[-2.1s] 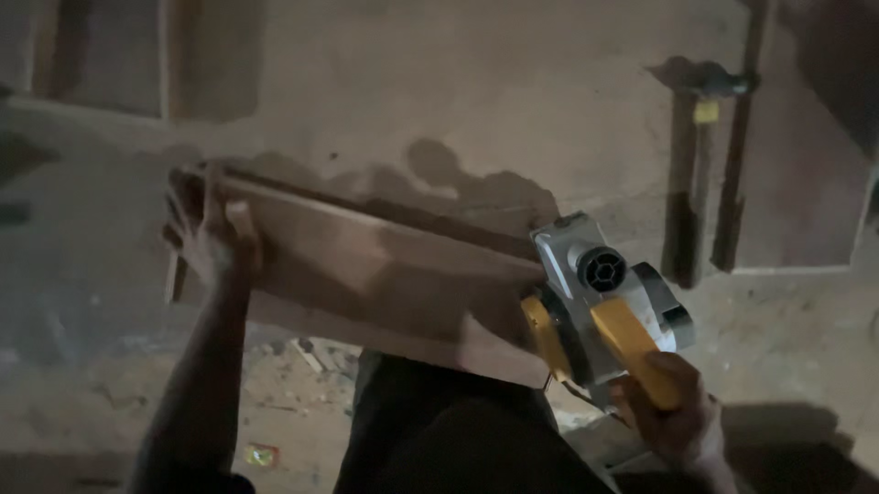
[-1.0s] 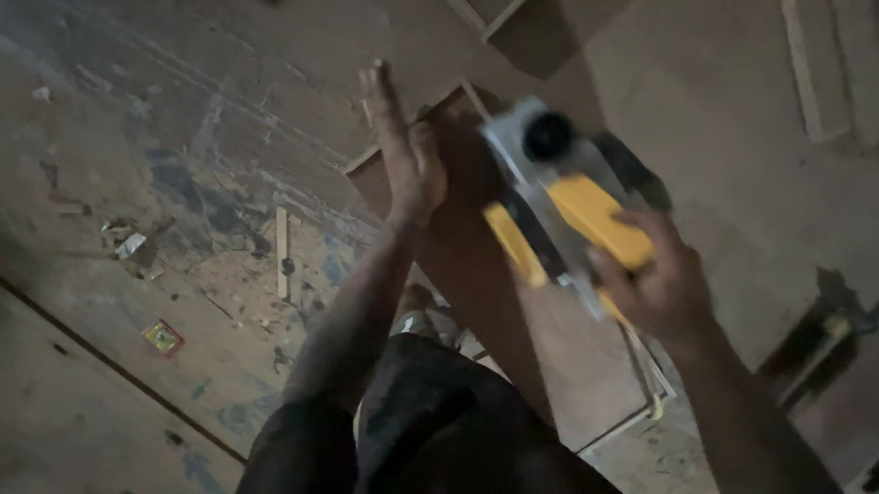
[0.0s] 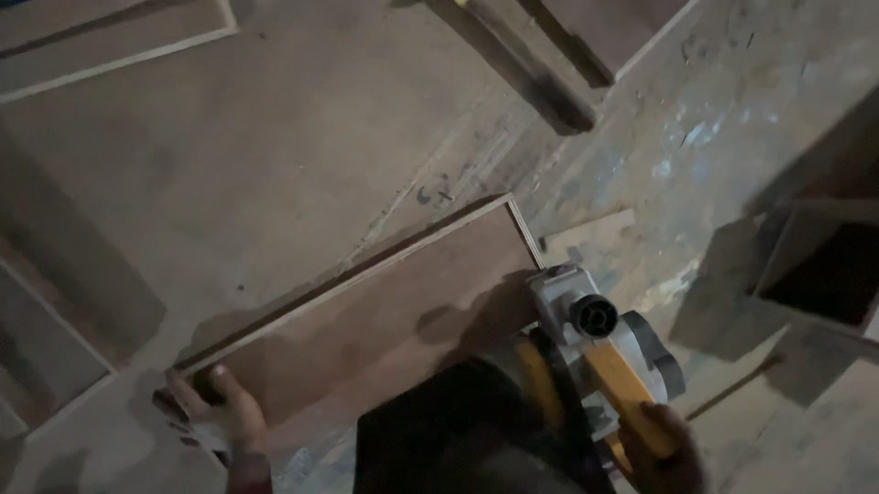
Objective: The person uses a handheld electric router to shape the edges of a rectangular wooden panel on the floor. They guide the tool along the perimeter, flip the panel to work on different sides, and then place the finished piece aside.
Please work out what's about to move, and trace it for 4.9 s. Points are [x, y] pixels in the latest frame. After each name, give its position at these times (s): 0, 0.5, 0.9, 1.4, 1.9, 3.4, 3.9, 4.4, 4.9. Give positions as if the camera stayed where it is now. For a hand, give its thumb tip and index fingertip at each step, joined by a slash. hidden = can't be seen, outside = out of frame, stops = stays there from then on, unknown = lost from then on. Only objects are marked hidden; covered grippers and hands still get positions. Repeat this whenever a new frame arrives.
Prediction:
silver and yellow electric planer: [600, 364] [587, 348] [571, 291] [566, 232] [495, 197] [602, 377] [593, 352] [578, 282] [566, 238]
long wooden panel with raised edges: [371, 343] [360, 362] [357, 360] [377, 355] [366, 339] [359, 356] [364, 364] [361, 373] [375, 369]
left hand: [219, 364]/[165, 367] [206, 387]/[155, 396] [218, 390]/[167, 393] [229, 383]/[183, 386] [218, 377]/[196, 360] [198, 381]/[157, 386] [202, 393]/[163, 401] [212, 395]/[171, 398] [220, 405]/[180, 404]
right hand: [635, 431]/[652, 407] [613, 417]/[644, 395] [611, 357]/[636, 327] [639, 286]/[635, 242] [580, 210]/[548, 177] [636, 443]/[662, 423] [625, 423]/[653, 403] [626, 345]/[652, 316] [635, 296]/[646, 254]

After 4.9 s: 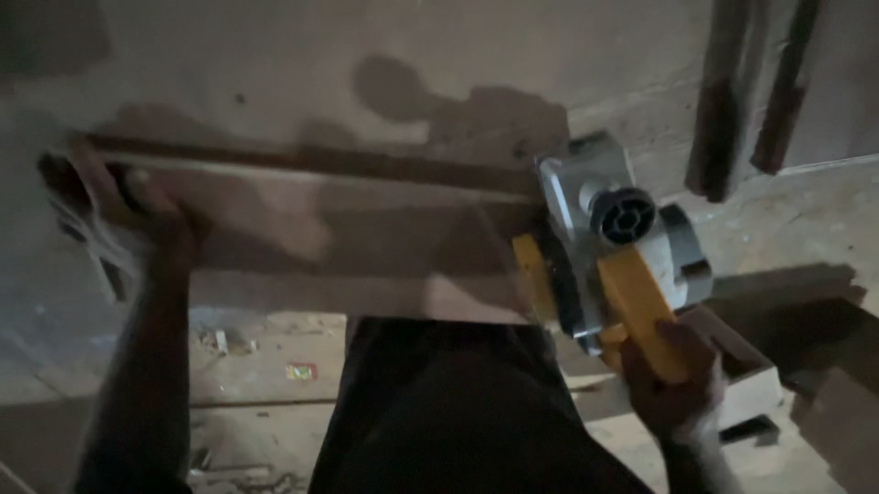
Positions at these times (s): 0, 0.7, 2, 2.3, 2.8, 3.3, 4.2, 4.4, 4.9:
silver and yellow electric planer: [611, 261] [564, 203] [597, 279] [544, 315] [584, 259] [581, 211] [452, 194] [591, 259] [544, 314]
long wooden panel with raised edges: [330, 240] [332, 216] [329, 207] [321, 228] [319, 238] [338, 225] [341, 207] [325, 213] [314, 227]
left hand: [131, 175]/[72, 141] [138, 154]/[89, 127] [143, 139]/[71, 126] [126, 164]/[73, 156] [125, 174]/[68, 162] [137, 154]/[87, 148] [108, 178]/[83, 148] [117, 173]/[88, 141] [97, 167]/[67, 152]
right hand: [629, 350]/[674, 329] [633, 286]/[638, 239] [610, 343]/[643, 315] [540, 381]/[573, 371] [587, 336]/[628, 314] [635, 291]/[648, 247] [515, 237]/[514, 192] [624, 337]/[649, 302] [543, 377]/[577, 368]

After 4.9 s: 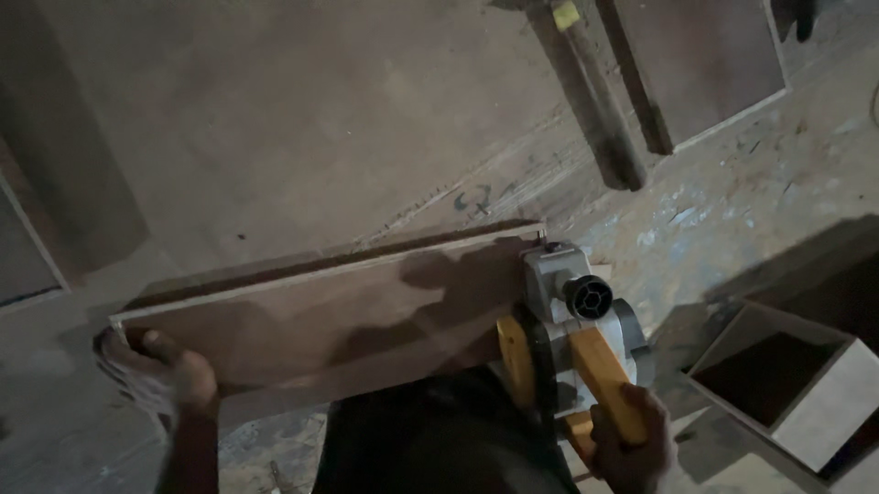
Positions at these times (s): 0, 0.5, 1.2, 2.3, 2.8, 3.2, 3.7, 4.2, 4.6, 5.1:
silver and yellow electric planer: [574, 350] [590, 294] [572, 232] [226, 291] [590, 244] [696, 347] [564, 354] [571, 319] [576, 287] [568, 253]
long wooden panel with raised edges: [336, 336] [343, 336] [358, 325] [340, 315] [340, 296] [336, 322] [333, 316] [333, 331] [338, 336] [344, 329]
left hand: [148, 334]/[124, 331] [157, 336]/[121, 336] [163, 322]/[141, 320] [156, 352]/[108, 354] [163, 309]/[117, 313] [301, 244]/[244, 213] [116, 304]/[58, 317] [132, 323]/[114, 323] [139, 325]/[119, 331] [147, 325]/[124, 327]
right hand: [600, 416]/[629, 393] [628, 360]/[656, 327] [653, 287]/[650, 240] [277, 290]/[239, 257] [659, 255]/[647, 198] [734, 391]/[760, 359] [584, 412]/[615, 391] [594, 381]/[625, 358] [608, 351]/[635, 319] [616, 318]/[635, 279]

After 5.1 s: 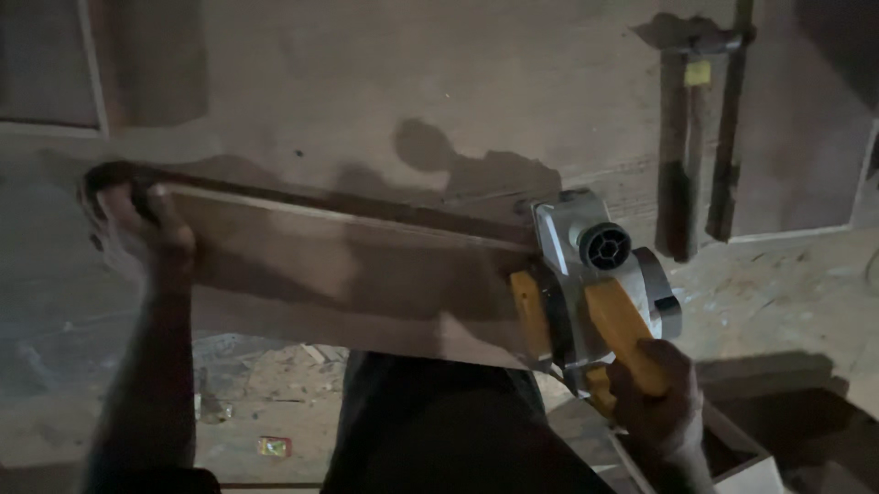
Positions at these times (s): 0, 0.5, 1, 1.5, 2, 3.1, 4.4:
silver and yellow electric planer: [595, 295] [571, 256] [425, 209] [358, 235] [633, 465] [562, 439] [616, 430]
long wooden panel with raised edges: [346, 277] [352, 272] [334, 273] [365, 261] [359, 278] [363, 276] [381, 163]
left hand: [159, 197]/[134, 189] [176, 186]/[135, 173] [144, 189]/[119, 161] [142, 208]/[115, 173] [321, 207]/[296, 163] [376, 269]/[403, 189] [320, 130]/[299, 122]
right hand: [614, 372]/[649, 344] [622, 333]/[638, 290] [482, 264]/[477, 217] [402, 271]/[403, 225] outside [578, 484]/[616, 473] [627, 465]/[649, 445]

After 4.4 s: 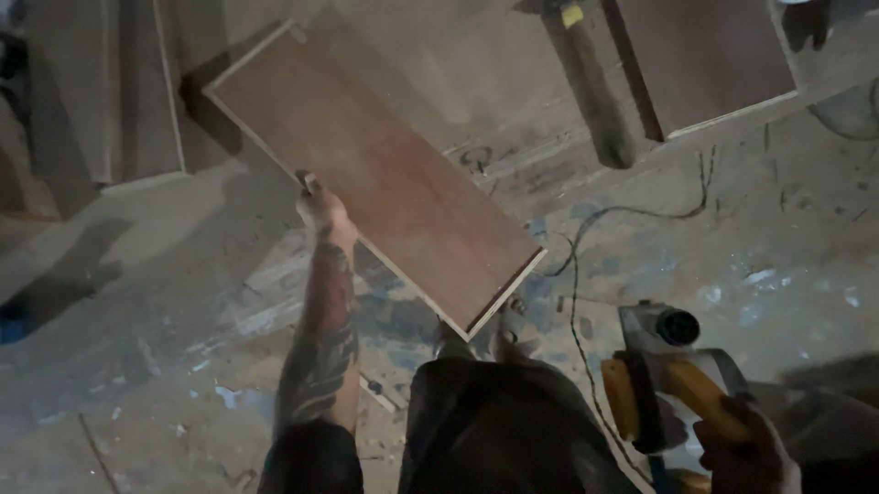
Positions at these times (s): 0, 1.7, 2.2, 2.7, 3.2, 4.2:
silver and yellow electric planer: [680, 395] [590, 292] [555, 313] [517, 332] [479, 332] [366, 222]
long wooden panel with raised edges: [378, 178] hidden [449, 191] [440, 183] [430, 173] [401, 148]
right hand: [704, 432]/[726, 405] [664, 353]/[616, 310] [634, 372]/[592, 320] [579, 391]/[557, 340] [515, 397]/[512, 344] [386, 261]/[396, 212]

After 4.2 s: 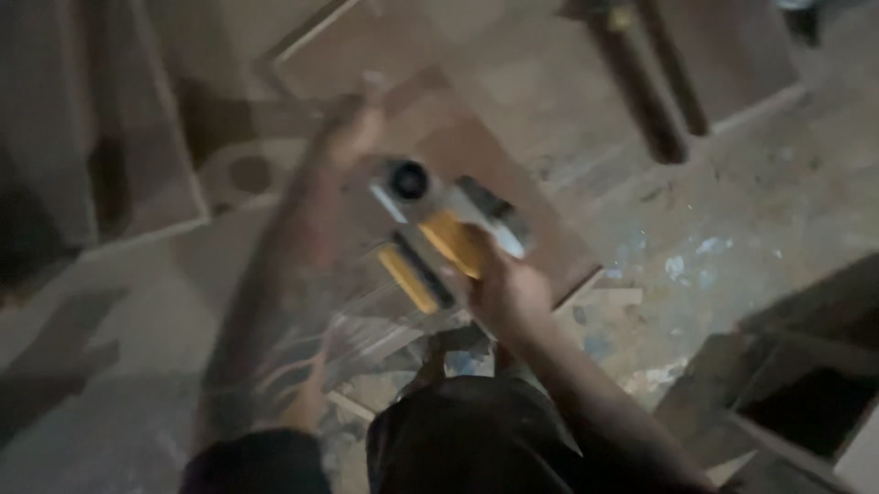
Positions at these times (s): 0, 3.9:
silver and yellow electric planer: [439, 240] [526, 323]
right hand: [469, 279]/[473, 225] [566, 383]/[576, 337]

